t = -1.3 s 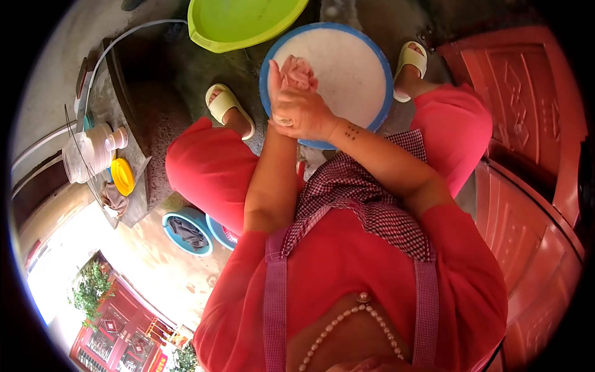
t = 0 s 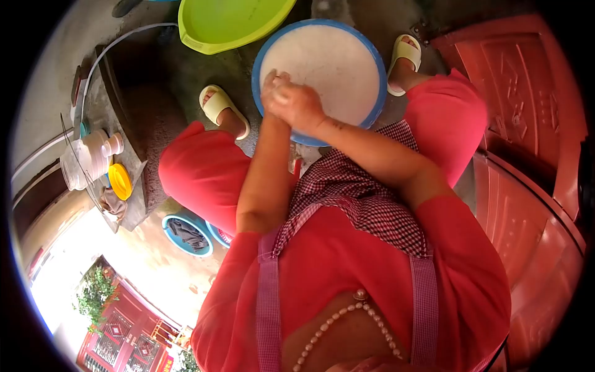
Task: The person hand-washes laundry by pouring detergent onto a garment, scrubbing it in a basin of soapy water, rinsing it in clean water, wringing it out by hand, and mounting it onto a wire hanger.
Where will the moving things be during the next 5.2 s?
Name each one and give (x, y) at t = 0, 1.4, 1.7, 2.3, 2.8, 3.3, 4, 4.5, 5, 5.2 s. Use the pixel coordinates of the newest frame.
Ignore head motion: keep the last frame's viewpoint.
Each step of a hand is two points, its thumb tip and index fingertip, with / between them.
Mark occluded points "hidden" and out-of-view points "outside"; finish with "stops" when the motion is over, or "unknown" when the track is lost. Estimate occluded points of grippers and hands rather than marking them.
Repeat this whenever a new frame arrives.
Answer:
small pink garment: (281, 82) (302, 57) (314, 57) (308, 49) (312, 49) (301, 49) (312, 82) (315, 68) (299, 68) (296, 53)
left hand: (312, 81)/(316, 76) (261, 61)/(257, 62) (271, 65)/(269, 55) (262, 55)/(265, 54) (267, 53)/(262, 57) (240, 50)/(248, 41) (284, 60)/(300, 61) (305, 60)/(310, 65) (253, 49)/(253, 54) (254, 50)/(257, 52)
right hand: (279, 93)/(285, 89) (318, 27)/(316, 28) (329, 12)/(324, 24) (336, 23)/(328, 17) (360, 11)/outside (338, 19)/(330, 14) (289, 62)/(294, 67) (312, 31)/(309, 45) (322, 56)/(319, 55) (337, 23)/(330, 21)

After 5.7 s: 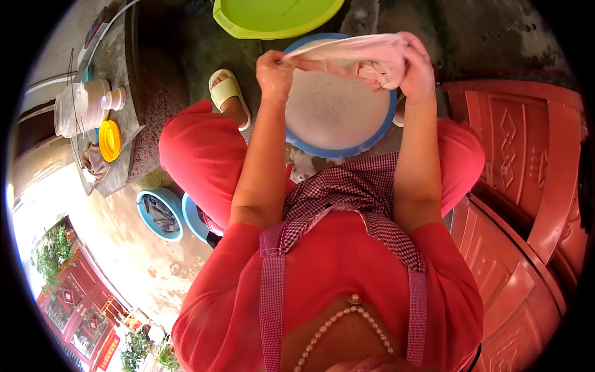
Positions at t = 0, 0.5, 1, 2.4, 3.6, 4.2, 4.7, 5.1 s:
small pink garment: (358, 58) (312, 58) (314, 57) (316, 81) (338, 79) (341, 84) (343, 58) (348, 47)
left hand: (291, 56)/(287, 58) (289, 48)/(314, 32) (271, 54)/(289, 42) (313, 74)/(326, 75) (323, 80)/(329, 66) (312, 34)/(348, 46) (327, 18)/(353, 31) (340, 17)/(363, 28)
right hand: (399, 46)/(393, 38) (335, 70)/(330, 69) (363, 59)/(355, 49) (311, 81)/(319, 87) (320, 74)/(325, 53) (323, 54)/(319, 43) (338, 26)/(337, 24) (354, 5)/(338, 17)

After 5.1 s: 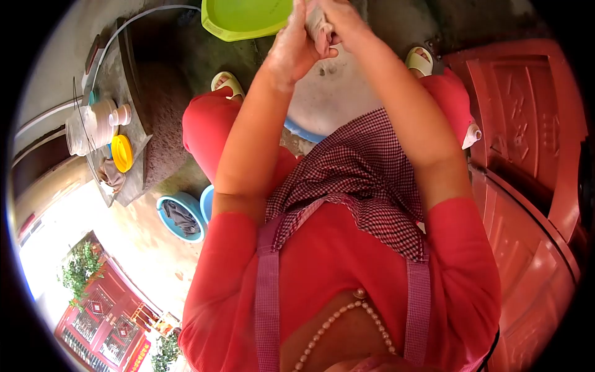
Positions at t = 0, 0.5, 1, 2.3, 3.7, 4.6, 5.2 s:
small pink garment: (321, 30) (310, 39) (308, 39) (316, 43) (319, 66) (301, 82) (328, 87)
left hand: (301, 3)/(330, 9) (292, 15)/(300, 25) (266, 21)/(288, 21) (286, 29)/(294, 4) (304, 86)/(298, 85) (282, 73)/(302, 67) (312, 70)/(320, 72)
right hand: outside/(308, 3) (314, 33)/(326, 3) (345, 17)/(339, 9) (351, 16)/(345, 13) (344, 56)/(356, 52) (279, 104)/(281, 96) (329, 60)/(333, 68)

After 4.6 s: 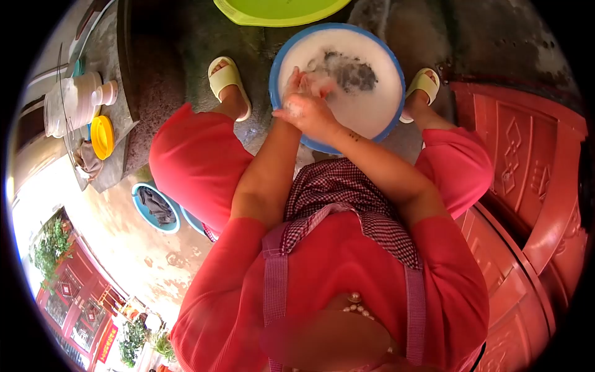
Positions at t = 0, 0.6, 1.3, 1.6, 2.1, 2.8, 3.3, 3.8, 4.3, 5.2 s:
small pink garment: (316, 86) (340, 96) (339, 99) (316, 85) (332, 85) (346, 82) (326, 83) (342, 96) (312, 77) (364, 80)
left hand: (296, 73)/(318, 70) (328, 76)/(336, 79) (318, 80)/(321, 84) (300, 66)/(315, 72) (331, 74)/(341, 75) (316, 62)/(332, 67) (310, 66)/(332, 65) (324, 75)/(341, 75) (313, 65)/(329, 67) (358, 49)/(383, 66)
right hand: (291, 108)/(294, 99) (346, 68)/(347, 76) (348, 90)/(352, 87) (303, 92)/(309, 93) (338, 68)/(337, 74) (364, 63)/(355, 63) (323, 77)/(325, 80) (336, 77)/(335, 82) (342, 64)/(341, 58) (353, 51)/(344, 57)

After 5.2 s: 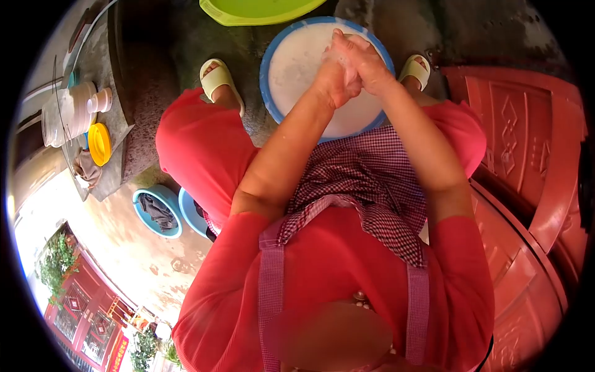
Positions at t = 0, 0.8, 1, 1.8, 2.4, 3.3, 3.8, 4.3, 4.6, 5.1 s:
small pink garment: (350, 65) (335, 37) (332, 53) (338, 66) (342, 74) (314, 71) (307, 82) (320, 75) (310, 73) (316, 76)
left hand: (341, 36)/(368, 50) (316, 16)/(334, 25) (313, 42)/(309, 46) (310, 78)/(309, 77) (310, 72)/(315, 79) (288, 64)/(290, 71) (287, 65)/(304, 67) (296, 57)/(307, 64) (292, 61)/(289, 68) (301, 75)/(307, 82)
right hand: (336, 37)/(328, 46) (355, 11)/(341, 21) (367, 18)/(355, 30) (337, 102)/(337, 101) (319, 79)/(322, 75) (335, 83)/(337, 77) (296, 82)/(301, 83) (335, 70)/(340, 64) (326, 102)/(322, 90) (307, 76)/(307, 75)

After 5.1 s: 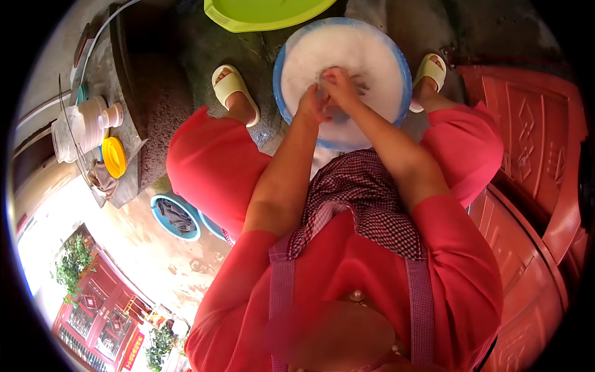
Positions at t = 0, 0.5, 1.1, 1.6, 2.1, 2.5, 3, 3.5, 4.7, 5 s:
small pink garment: (330, 82) (331, 89) (348, 78) (342, 83) (354, 66) (338, 29) hidden hidden (368, 22) (333, 49)
left hand: (314, 81)/(321, 87) (317, 69)/(335, 73) (307, 75)/(310, 80) (323, 76)/(328, 81) (329, 27)/(354, 33) outside/(361, 6) (327, 2)/(348, 3) (322, 5)/(338, 7) (333, 31)/(327, 28) (321, 11)/(334, 12)
right hand: (320, 82)/(320, 80) (337, 82)/(339, 76) (349, 109)/(350, 104) (345, 72)/(346, 67) (354, 32)/(343, 27) (330, 19)/(335, 3) (325, 7)/(339, 9) (328, 4)/(335, 16) outside (346, 28)/(335, 4)

